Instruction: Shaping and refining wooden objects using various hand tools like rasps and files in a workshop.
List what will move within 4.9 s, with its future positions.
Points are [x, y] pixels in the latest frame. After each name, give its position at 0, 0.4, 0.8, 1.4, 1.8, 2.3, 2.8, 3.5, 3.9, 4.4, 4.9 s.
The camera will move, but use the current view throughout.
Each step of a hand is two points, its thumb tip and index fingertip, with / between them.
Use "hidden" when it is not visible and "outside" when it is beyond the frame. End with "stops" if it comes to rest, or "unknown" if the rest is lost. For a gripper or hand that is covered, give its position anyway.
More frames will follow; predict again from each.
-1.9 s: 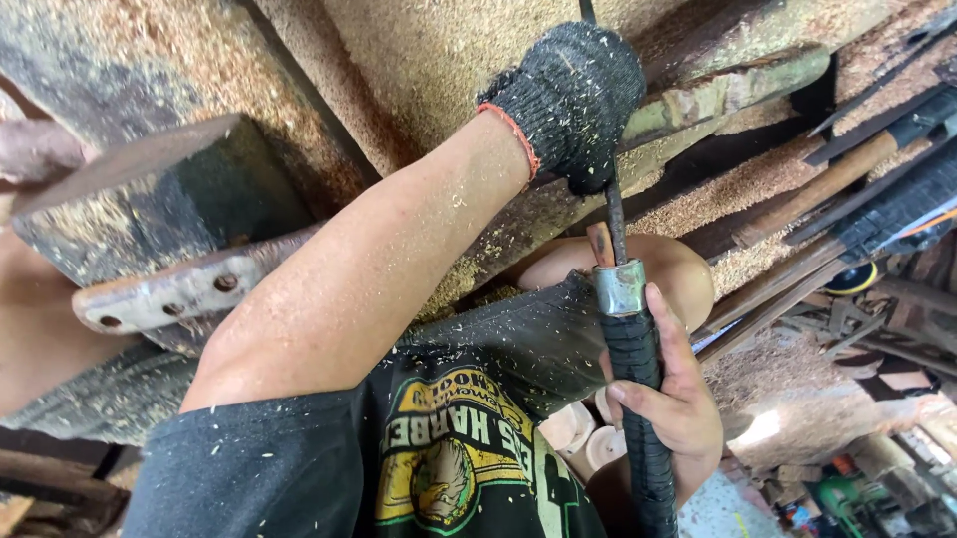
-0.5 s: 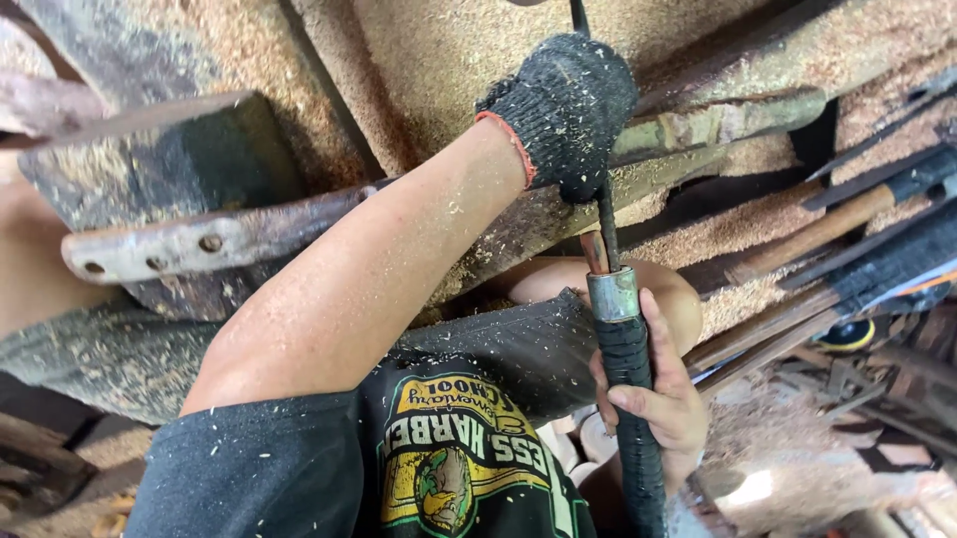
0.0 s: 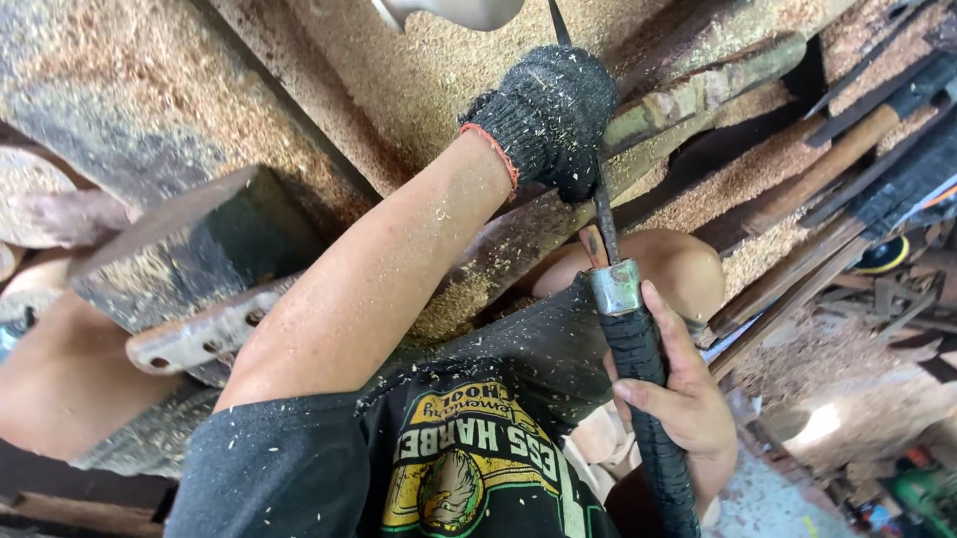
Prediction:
turning chisel with black-wrapped pale handle: [630, 335] [642, 342] [703, 284] [731, 273] [716, 281] [689, 289] [698, 279] [707, 281] [706, 285] [695, 292] [689, 304]
left hand: [564, 180]/[562, 140] [590, 152]/[606, 96] [589, 129]/[576, 90] [590, 150]/[571, 113] [603, 157]/[589, 116] [611, 156]/[596, 113] [608, 148]/[595, 104] [605, 142]/[595, 110] [602, 151]/[594, 113] [609, 149]/[605, 99] [610, 155]/[607, 110]
right hand: [620, 393]/[646, 289] [621, 407]/[649, 309] [688, 368]/[685, 262] [693, 363]/[693, 259] [663, 373]/[675, 276] [656, 382]/[676, 280] [703, 363]/[703, 256] [698, 363]/[704, 260] [678, 367]/[694, 269] [657, 371]/[681, 274] [640, 376]/[668, 283]

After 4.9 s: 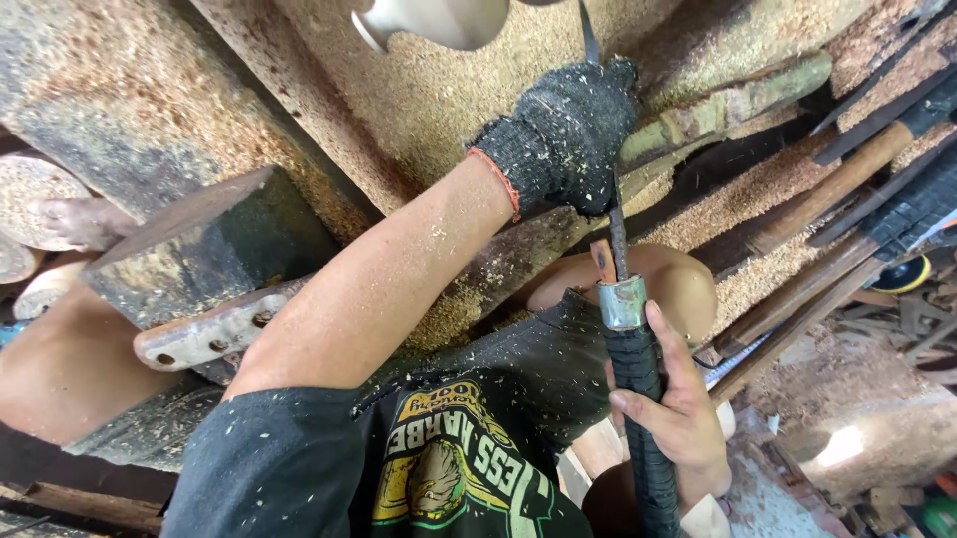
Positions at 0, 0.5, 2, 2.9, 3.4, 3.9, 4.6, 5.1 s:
turning chisel with black-wrapped pale handle: [631, 350] [730, 373] outside outside stops
turning chisel with black-wrapped brown handle: [909, 209] [909, 209] [909, 209] outside outside outside [892, 241] [825, 123]
notched wooden tool rest bar with holes: [478, 209] [478, 209] [478, 209] [492, 80] [477, 99] [458, 154] [447, 104] [454, 96]
left hand: [591, 183]/[590, 139] [593, 163]/[616, 98] outside [536, 87]/outside [555, 122]/[522, 78] [532, 154]/[501, 106] [534, 90]/[475, 49] [604, 28]/outside
right hand: [613, 401]/[647, 310] [704, 436]/[721, 340] [906, 154]/outside outside outside outside [851, 272]/[850, 158] [847, 199]/[838, 73]

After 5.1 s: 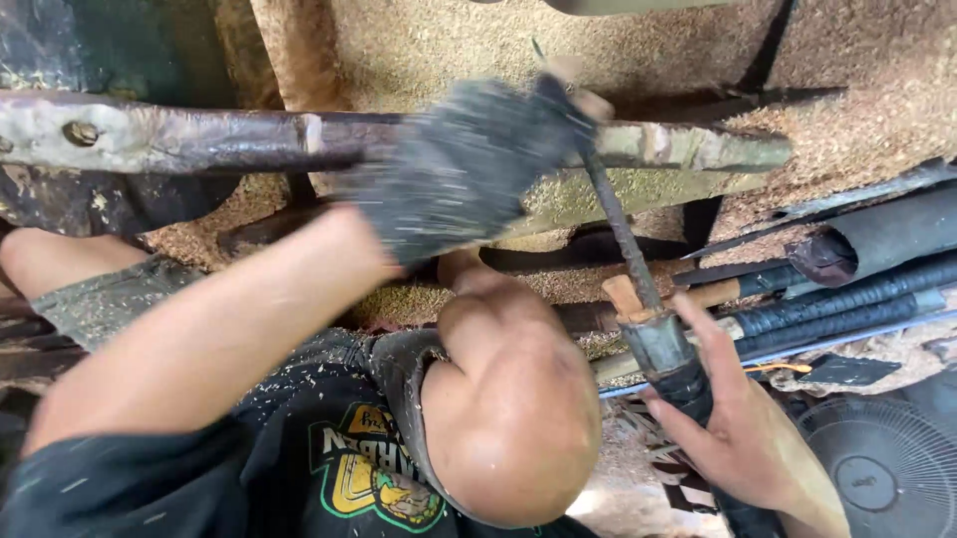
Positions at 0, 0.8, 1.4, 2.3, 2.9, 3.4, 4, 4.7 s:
turning chisel with black-wrapped brown handle: [680, 389] [686, 348] [653, 351] [640, 353] [648, 355] [637, 358] [637, 353] [656, 348]
left hand: [554, 162]/[579, 123] [580, 131]/[577, 111] [583, 124]/[578, 113] [581, 125]/[580, 111] [582, 120]/[579, 102] [586, 114]/[581, 85] [581, 110]/[575, 90] [579, 119]/[573, 106]
right hand: [657, 405]/[694, 301] [663, 372]/[677, 257] [619, 364]/[650, 254] [611, 367]/[639, 260] [616, 370]/[646, 261] [608, 371]/[638, 268] [607, 368]/[638, 264] [628, 369]/[656, 262]

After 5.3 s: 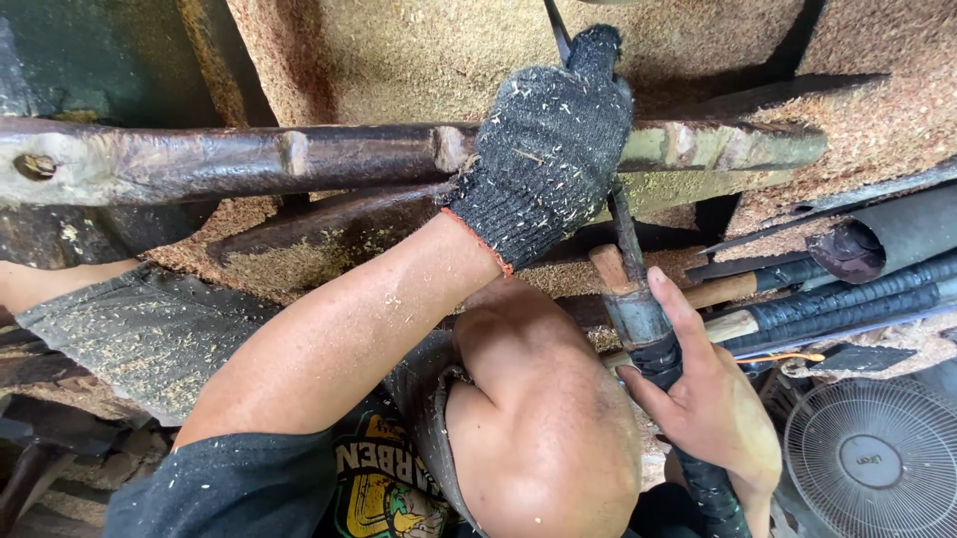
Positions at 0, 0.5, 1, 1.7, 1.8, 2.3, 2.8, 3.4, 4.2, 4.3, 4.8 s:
turning chisel with black-wrapped brown handle: [658, 362] [681, 364] [590, 446] [551, 365] [553, 367] [558, 366] [561, 358] [557, 354] [553, 359] [552, 359] [547, 364]
left hand: [609, 117]/[606, 98] [598, 132]/[606, 93] [592, 165]/[671, 130] [561, 156]/[581, 120] [559, 175]/[571, 135] [558, 180]/[567, 145] [556, 174]/[562, 133] [566, 150]/[572, 113] [568, 154]/[573, 122] [572, 146]/[574, 108] [552, 167]/[559, 137]
right hand: [625, 373]/[664, 270] [652, 386]/[685, 273] [557, 475]/[585, 387] [521, 395]/[574, 291] [520, 399]/[575, 295] [521, 397]/[570, 292] [528, 394]/[573, 293] [527, 394]/[561, 286] [525, 394]/[557, 286] [525, 395]/[558, 287] [522, 401]/[562, 289]

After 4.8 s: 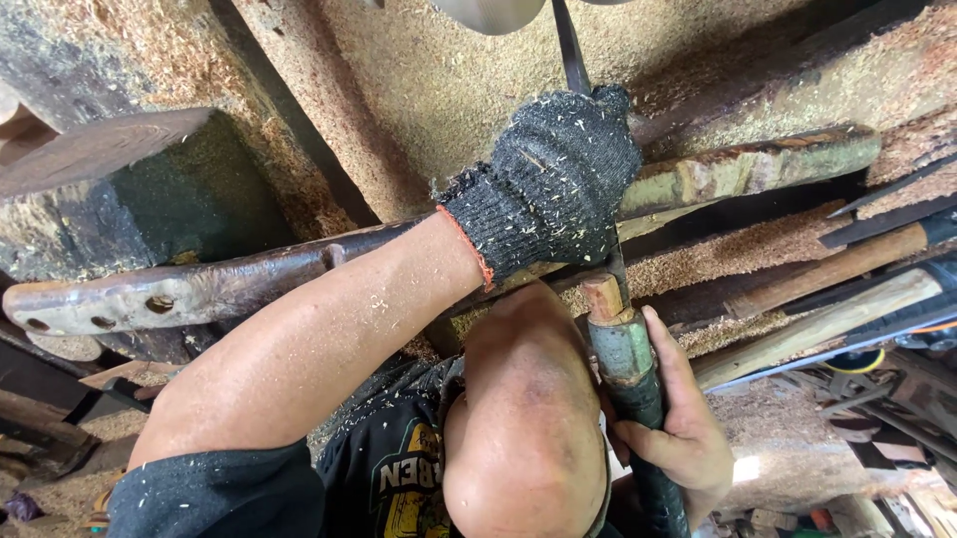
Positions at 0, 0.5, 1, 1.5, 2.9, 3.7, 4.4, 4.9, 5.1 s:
turning chisel with black-wrapped brown handle: [636, 398] [605, 403] [627, 427] [714, 425] [704, 403] [698, 406] [692, 405] [680, 402] [675, 403]
left hand: [597, 200]/[597, 168] [603, 216]/[600, 174] [606, 177]/[618, 136] [591, 174]/[638, 129] [513, 211]/[515, 195] [512, 232]/[514, 216] [513, 233]/[516, 216] [512, 235]/[517, 218] [557, 191]/[566, 162]
right hand: [621, 435]/[647, 311] [596, 441]/[634, 316] [619, 454]/[650, 371] [712, 499]/[709, 391] [689, 464]/[730, 348] [682, 466]/[720, 349] [675, 470]/[714, 350] [659, 462]/[696, 346] [654, 460]/[693, 346]

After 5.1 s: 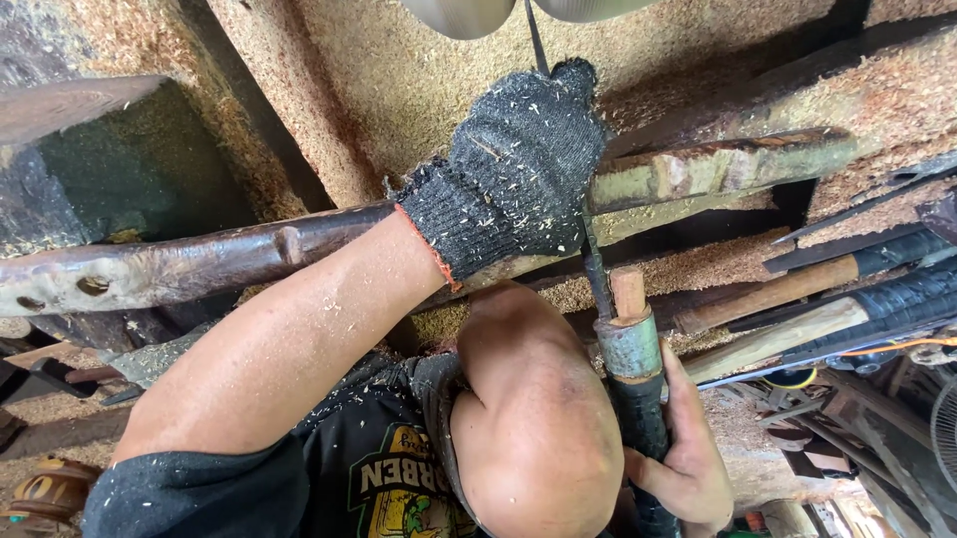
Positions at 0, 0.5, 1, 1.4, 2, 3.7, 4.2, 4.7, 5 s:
turning chisel with black-wrapped brown handle: [637, 398] [635, 391] [744, 481] [752, 388] [747, 372] [723, 377] [720, 377] [729, 375] [745, 374]
left hand: [529, 181]/[539, 153] [562, 166]/[576, 135] [592, 181]/[634, 153] [603, 175]/[601, 163] [606, 169]/[602, 163] [623, 164]/[621, 155] [626, 166]/[623, 157] [626, 167]/[621, 161] [629, 161]/[627, 155]
right hand: [614, 455]/[655, 342] [615, 451]/[655, 340] [741, 526]/[772, 439] [767, 452]/[773, 323] [757, 428]/[767, 306] [725, 417]/[738, 304] [723, 416]/[738, 307] [728, 417]/[743, 308] [745, 421]/[755, 302]

